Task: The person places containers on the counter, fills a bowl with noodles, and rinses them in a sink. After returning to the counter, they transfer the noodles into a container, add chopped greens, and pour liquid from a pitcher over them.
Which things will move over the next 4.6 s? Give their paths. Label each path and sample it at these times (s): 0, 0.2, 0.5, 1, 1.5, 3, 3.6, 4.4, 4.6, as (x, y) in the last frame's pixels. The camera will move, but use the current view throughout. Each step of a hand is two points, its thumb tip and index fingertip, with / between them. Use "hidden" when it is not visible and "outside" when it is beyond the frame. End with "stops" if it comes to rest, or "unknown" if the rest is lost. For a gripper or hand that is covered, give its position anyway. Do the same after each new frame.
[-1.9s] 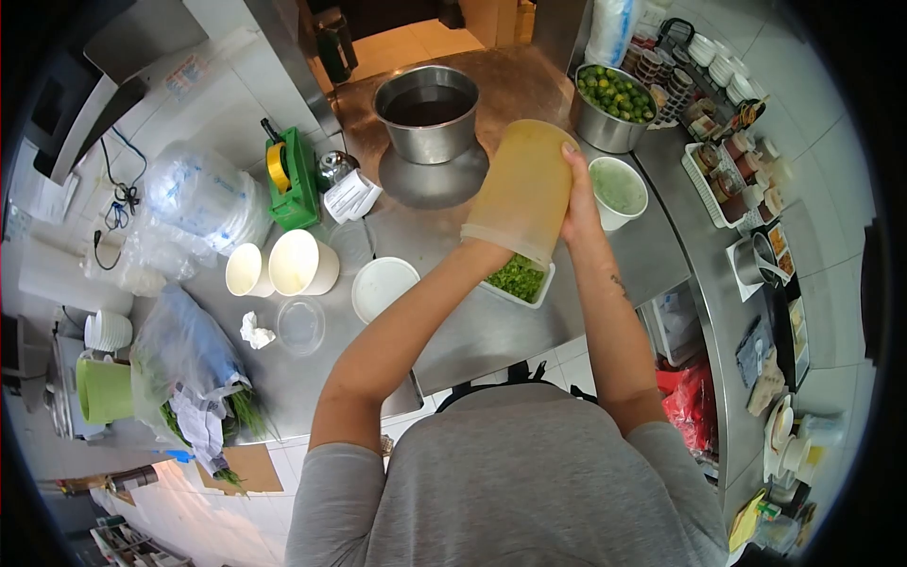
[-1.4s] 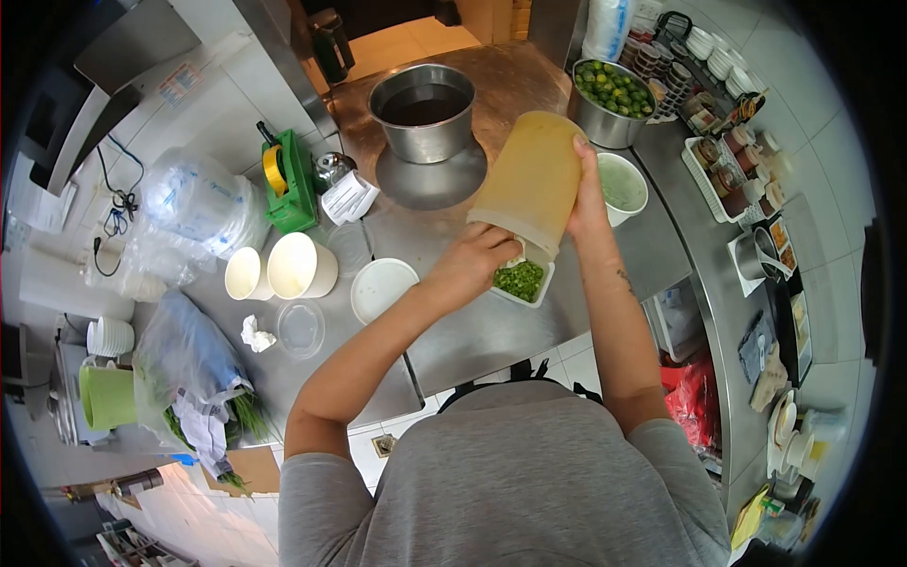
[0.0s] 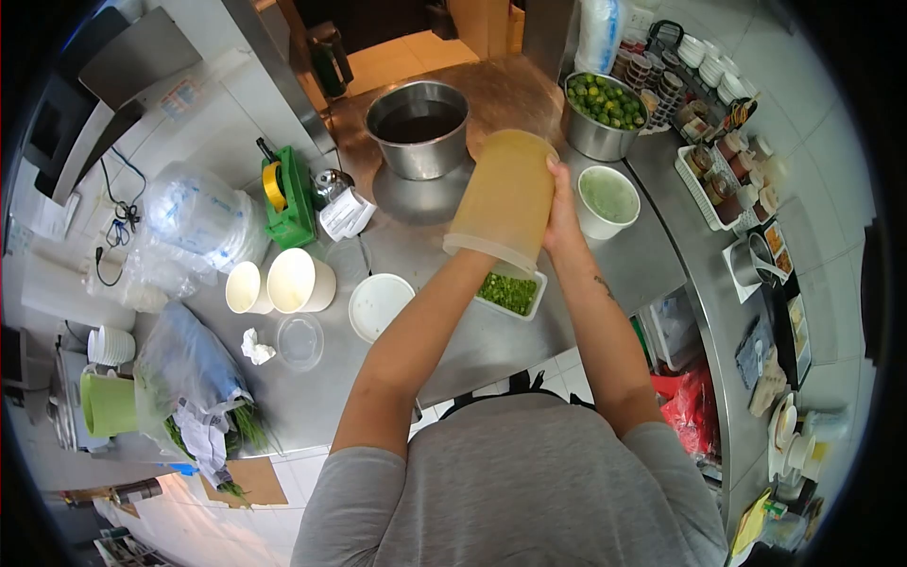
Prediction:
translucent yellow plastic tub: (503, 200) (509, 200) (507, 203) (512, 199) (511, 195) (498, 193) (495, 180) (498, 194) (504, 192)
left hand: (538, 198)/(532, 175) (531, 204)/(527, 180) (531, 213)/(524, 185) (511, 246)/(522, 226) (492, 262)/(517, 238) (529, 179)/(526, 161) (530, 181)/(522, 156) (511, 201)/(508, 178) (514, 217)/(519, 198)
right hand: (554, 157)/(518, 156) (561, 157)/(524, 154) (558, 157)/(521, 154) (560, 151)/(525, 148) (561, 146)/(525, 145) (557, 152)/(518, 149) (541, 143)/(507, 143) (544, 163)/(510, 157) (551, 157)/(514, 154)

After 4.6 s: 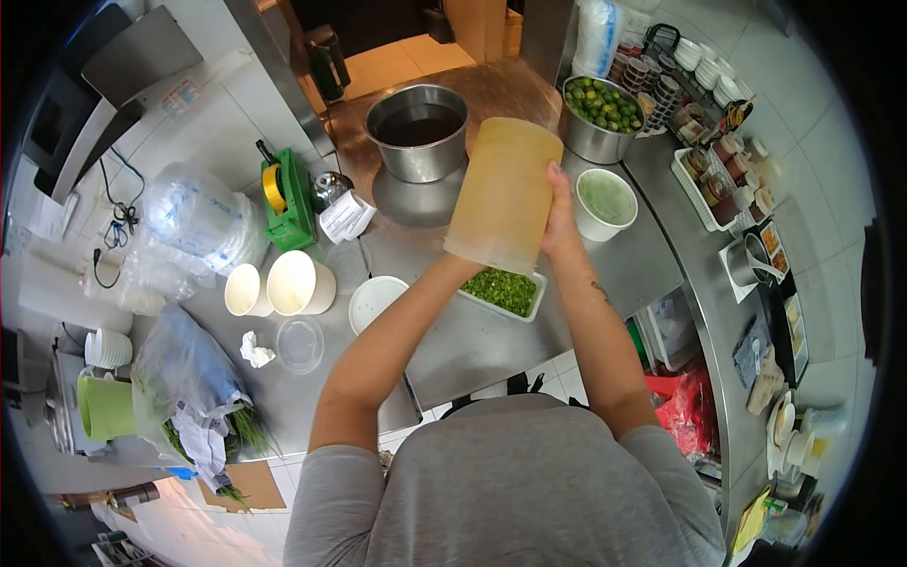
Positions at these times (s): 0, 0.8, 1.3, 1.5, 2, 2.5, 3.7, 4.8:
translucent yellow plastic tub: (505, 194) (509, 186) (516, 191) (495, 186) (488, 183) stops
white rectangular tray of chopped greens: (500, 289) (500, 289) (500, 289) (500, 289) (507, 269) (623, 286) (806, 293) (787, 291)
left hand: (514, 219)/(519, 201) (506, 228)/(521, 223) (411, 247)/(412, 223) (460, 191)/(453, 163) (472, 215)/(471, 178) (568, 323)/(604, 259) (800, 304)/(805, 270) (784, 329)/(785, 318)
right hand: (551, 160)/(515, 157) (561, 152)/(522, 148) (542, 170)/(510, 164) (530, 175)/(496, 185) (509, 319)/(529, 257) (591, 325)/(597, 262) (742, 397)/(744, 399) (739, 397)/(741, 398)

